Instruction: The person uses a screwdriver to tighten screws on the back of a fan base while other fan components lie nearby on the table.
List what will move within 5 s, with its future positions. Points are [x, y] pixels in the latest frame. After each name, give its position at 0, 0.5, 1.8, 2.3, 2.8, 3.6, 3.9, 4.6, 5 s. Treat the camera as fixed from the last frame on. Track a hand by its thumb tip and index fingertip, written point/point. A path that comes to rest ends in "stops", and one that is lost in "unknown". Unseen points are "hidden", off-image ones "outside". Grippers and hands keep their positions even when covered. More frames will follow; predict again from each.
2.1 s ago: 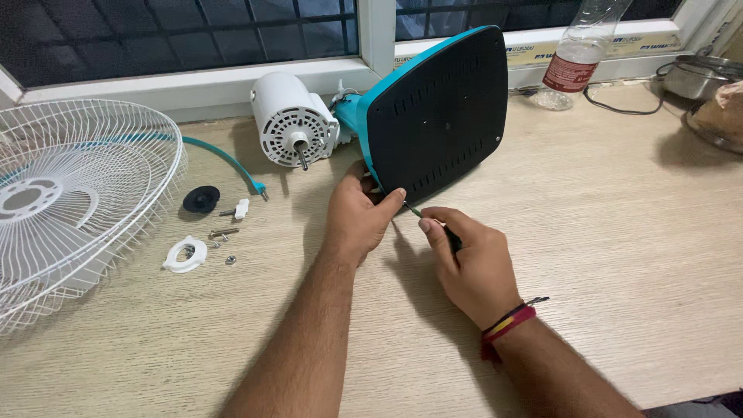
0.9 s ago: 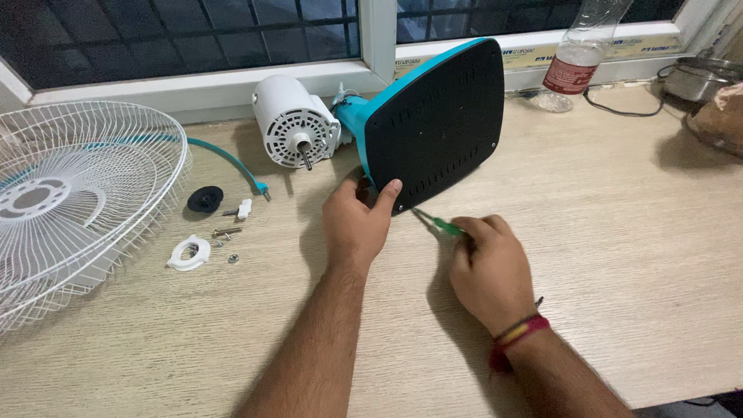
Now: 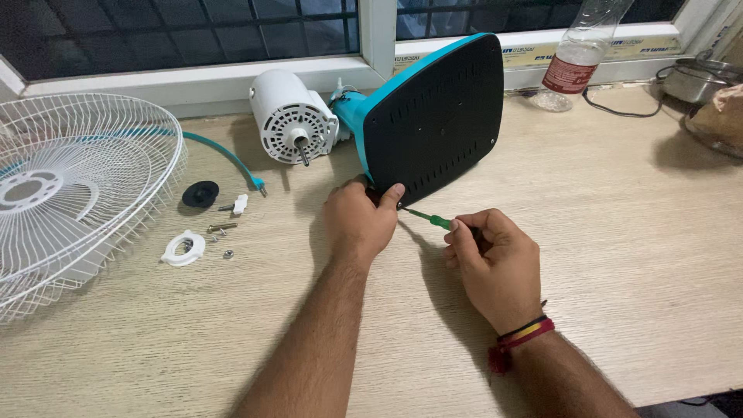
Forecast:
right hand: [456, 226]/[455, 227] [456, 225]/[456, 228] [443, 208]/[439, 203] [438, 218]/[446, 196] [425, 220]/[432, 213] [425, 219]/[430, 219] [433, 213]/[427, 212] [422, 222]/[425, 214] [424, 220]/[424, 212]

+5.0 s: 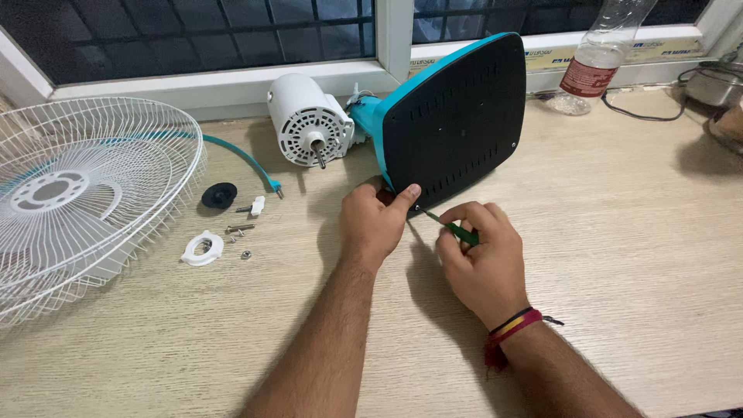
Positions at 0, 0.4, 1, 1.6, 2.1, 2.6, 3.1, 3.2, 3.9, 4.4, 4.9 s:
right hand: [442, 227]/[443, 218] [446, 224]/[448, 219] [450, 230]/[457, 217] [447, 222]/[446, 220] [451, 220]/[450, 217] [451, 229]/[451, 213] [441, 233]/[446, 225] [445, 231]/[448, 223] [448, 233]/[453, 212] [443, 225]/[452, 218] [454, 225]/[462, 207]

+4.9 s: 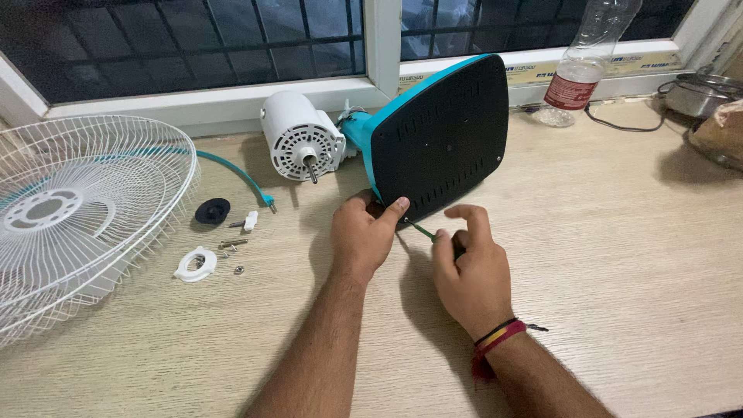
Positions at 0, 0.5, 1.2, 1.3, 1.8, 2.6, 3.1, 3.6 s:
green screwdriver: [438, 240] [422, 230] [422, 230] [422, 230] [422, 230] [422, 230] [422, 230] hidden
right hand: [443, 238]/[451, 220] [430, 248]/[436, 216] [408, 224]/[414, 206] [405, 221]/[417, 203] [404, 218]/[413, 201] [405, 216]/[412, 217] [407, 214]/[414, 208] [415, 217]/[412, 209]

